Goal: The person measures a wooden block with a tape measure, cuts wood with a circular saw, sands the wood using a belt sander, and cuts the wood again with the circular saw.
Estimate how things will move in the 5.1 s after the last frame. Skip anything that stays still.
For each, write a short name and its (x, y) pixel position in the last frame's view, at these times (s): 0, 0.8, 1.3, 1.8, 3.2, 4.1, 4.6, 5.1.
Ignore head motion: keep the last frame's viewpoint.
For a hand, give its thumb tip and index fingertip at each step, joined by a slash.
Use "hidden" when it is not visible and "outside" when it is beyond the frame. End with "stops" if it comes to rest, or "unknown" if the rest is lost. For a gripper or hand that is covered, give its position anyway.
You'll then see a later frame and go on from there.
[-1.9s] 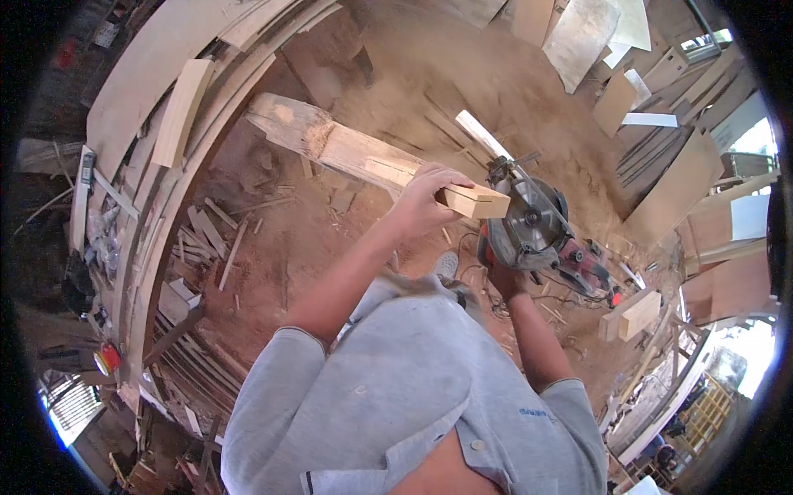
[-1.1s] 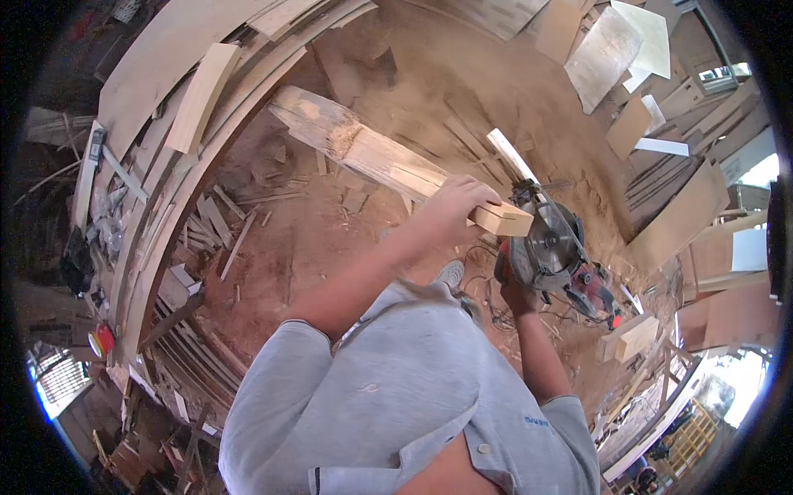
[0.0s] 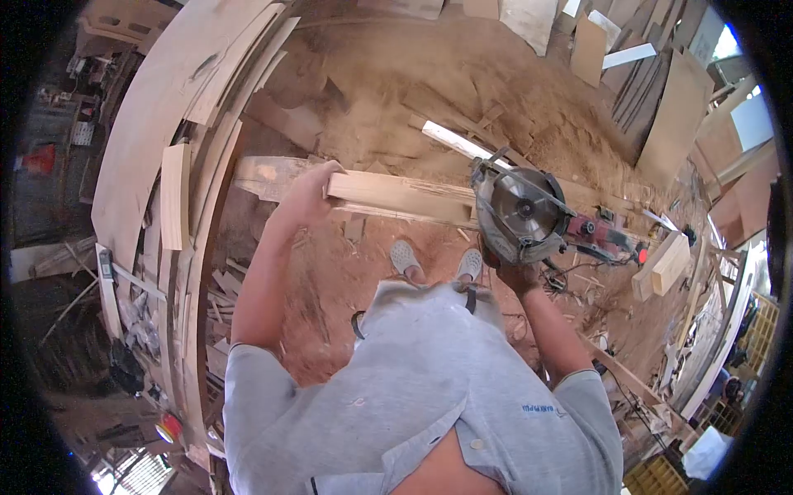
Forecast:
red and grey circular saw: (520, 213) (524, 216) (523, 167) (480, 212) (521, 218) (510, 213) (518, 220) (518, 216)
pale wooden block with saw cut: (399, 194) (363, 197) (375, 199) (392, 202) (180, 189) hidden hidden hidden
left hand: (338, 200)/(339, 176) (316, 194)/(327, 181) (380, 236)/(363, 198) (414, 209)/(388, 200) (170, 200)/(185, 196) (542, 251)/(542, 224) (560, 253)/(551, 232) (621, 268)/(623, 254)
right hand: (496, 253)/(494, 232) (496, 255)/(493, 236) (513, 221)/(504, 198) (499, 254)/(495, 240) (500, 256)/(502, 234) (675, 295)/(671, 295) (667, 282)/(662, 279) (676, 287)/(680, 291)

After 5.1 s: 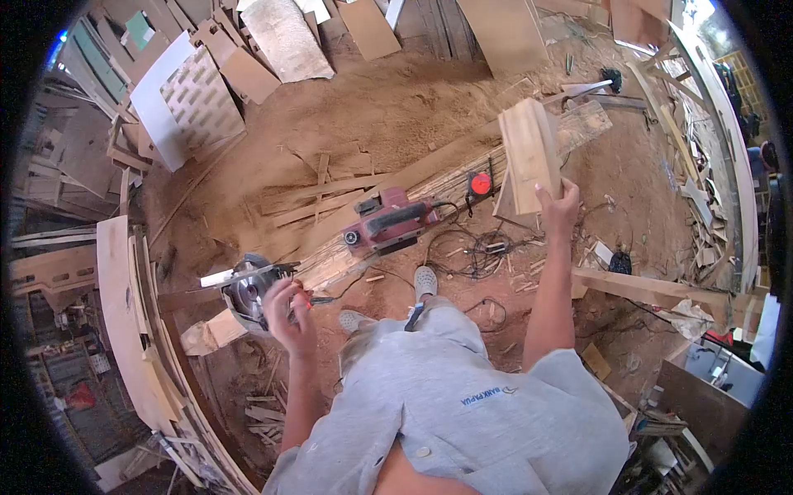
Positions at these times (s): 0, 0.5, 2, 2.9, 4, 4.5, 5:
yellowish wooden block: (532, 156) (334, 257) (309, 299) (292, 306) (357, 273) (472, 169) (464, 179)
long pinkish wooden block: (511, 198) (511, 198) (511, 198) (511, 198) (528, 166) (525, 162) (534, 165)
red tape measure: (481, 183) (481, 183) (407, 237) (399, 255) (534, 223) (530, 240) (567, 227)
left hand: (301, 296)/(291, 283) (291, 258)/(346, 226) (273, 281)/(328, 252) (252, 303)/(293, 263) (321, 257)/(361, 246) (473, 162)/(457, 168) (469, 171)/(428, 167)
right hand: (536, 185)/(558, 180) (443, 242)/(442, 226) (398, 251)/(387, 230) (381, 260)/(378, 243) (524, 214)/(530, 205) (526, 219)/(520, 217) (554, 215)/(561, 215)

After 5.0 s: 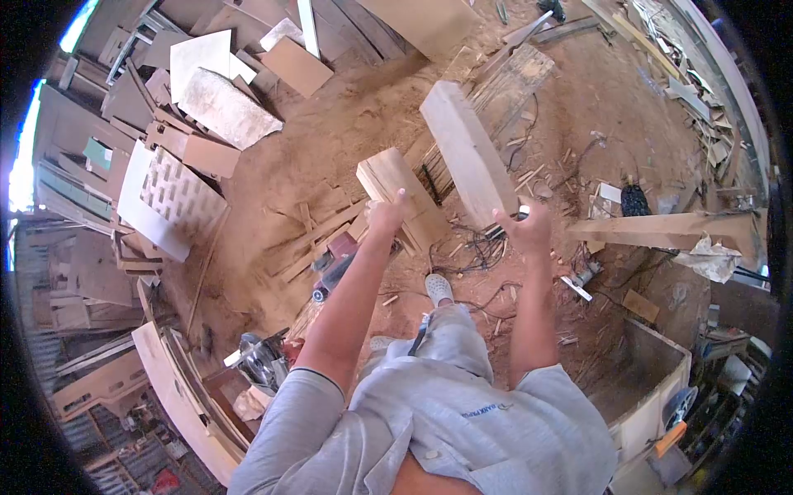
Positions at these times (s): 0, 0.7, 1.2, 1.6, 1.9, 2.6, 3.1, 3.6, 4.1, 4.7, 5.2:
long pinkish wooden block: (468, 155) (463, 165) (474, 223) (431, 288) (343, 345) (291, 402) (296, 425) (298, 423) (241, 451) (263, 385) (251, 320)
red tape measure: (520, 217) (515, 230) (533, 305) (481, 270) (413, 298) (304, 453) (327, 459) (342, 459) (368, 460) (390, 373) (397, 286)
left hand: (403, 191)/(366, 201) (430, 192)/(407, 190) (451, 205)/(490, 214) (400, 279)/(462, 256) (318, 340)/(385, 288) (275, 376)/(311, 356) (276, 405)/(320, 368) (282, 407)/(310, 362) (283, 403)/(234, 400) (295, 344)/(253, 341) (287, 301)/(246, 302)
right hand: (497, 212)/(510, 205) (490, 232)/(511, 219) (505, 304)/(525, 282) (468, 289)/(485, 223) (404, 325)/(405, 254) (303, 453)/(311, 441) (318, 456)/(337, 444) (334, 455)/(349, 440) (345, 445)/(363, 417) (350, 356)/(380, 327) (351, 255)/(372, 234)

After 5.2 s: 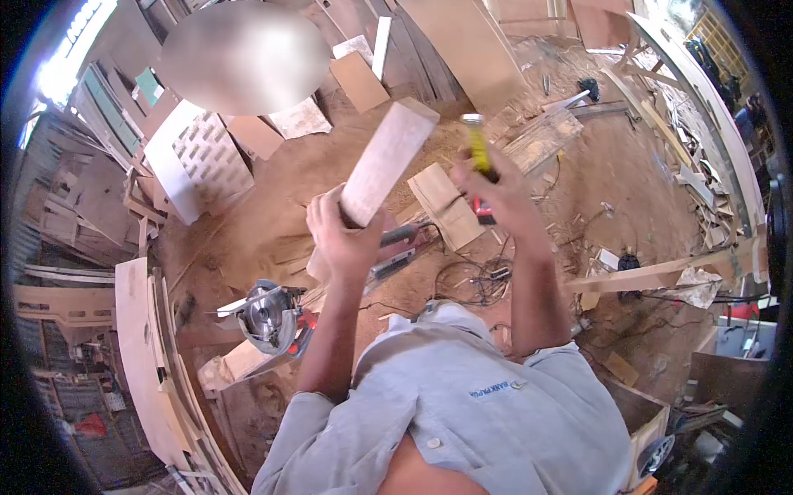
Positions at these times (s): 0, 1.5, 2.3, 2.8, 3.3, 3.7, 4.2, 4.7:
long pinkish wooden block: (374, 183) (261, 378) (240, 367) (237, 360) (230, 361) (240, 358) stops
red tape measure: (486, 198) (503, 174) stops
left hand: (377, 207)/(347, 190) (237, 371)/(233, 357) (233, 379)/(248, 362) (225, 361)/(212, 359) (230, 353)/(218, 347) (273, 338)/(268, 330) (289, 324)/(283, 311) (294, 329)/(288, 315)
right hand: (461, 167)/(468, 168) (318, 263)/(307, 236) (244, 384)/(235, 369) (253, 358)/(247, 351) (263, 342)/(267, 332) (289, 311)/(296, 305) (301, 319)/(305, 310) (303, 324)/(302, 311)

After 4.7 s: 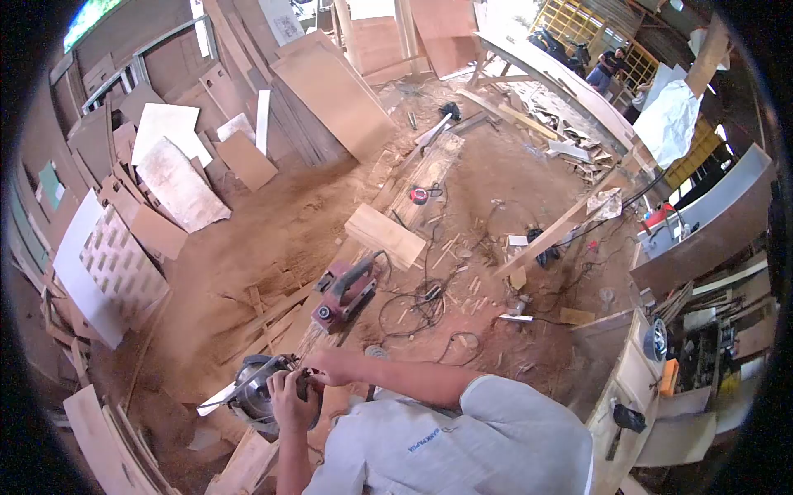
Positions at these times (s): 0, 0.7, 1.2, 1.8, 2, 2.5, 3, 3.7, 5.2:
left hand: (311, 386)/(299, 374) (311, 388)/(297, 375) (307, 389)/(297, 375) (308, 387)/(294, 373) (310, 386)/(293, 372) (310, 387)/(294, 371) (306, 389)/(294, 371) (307, 389)/(294, 372) (278, 427)/(258, 429)
right hand: (314, 379)/(306, 369) (315, 377)/(304, 368) (307, 376)/(307, 369) (311, 381)/(307, 375) (313, 378)/(306, 373) (297, 368)/(314, 387) (298, 369)/(305, 375) (299, 370)/(304, 372) (306, 381)/(301, 372)

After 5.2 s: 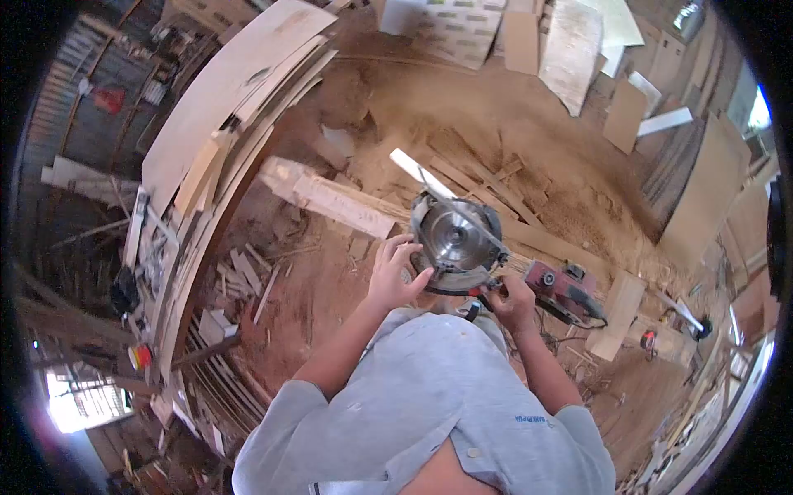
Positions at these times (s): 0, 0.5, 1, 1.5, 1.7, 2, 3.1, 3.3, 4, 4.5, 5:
red and grey circular saw: (457, 243) (454, 243) (451, 245) (456, 236) (453, 207) (440, 230) (393, 257) (399, 258) (396, 256) (393, 253) (392, 251)
left hand: (428, 270)/(418, 247) (416, 253)/(405, 233) (410, 254)/(404, 233) (404, 258)/(398, 233) (379, 267)/(376, 254) (362, 274)/(362, 268) (363, 242)/(368, 246) (366, 242)/(368, 245) (364, 240)/(368, 243) (361, 238)/(364, 243) (357, 237)/(360, 241)
right hand: (487, 289)/(497, 283) (438, 288)/(436, 267) (444, 305)/(447, 283) (431, 268)/(427, 245) (442, 231)/(445, 217) (445, 264)/(448, 250) (374, 277)/(389, 264) (376, 276)/(394, 264) (374, 276)/(394, 266) (366, 274)/(387, 263) (365, 273)/(383, 256)

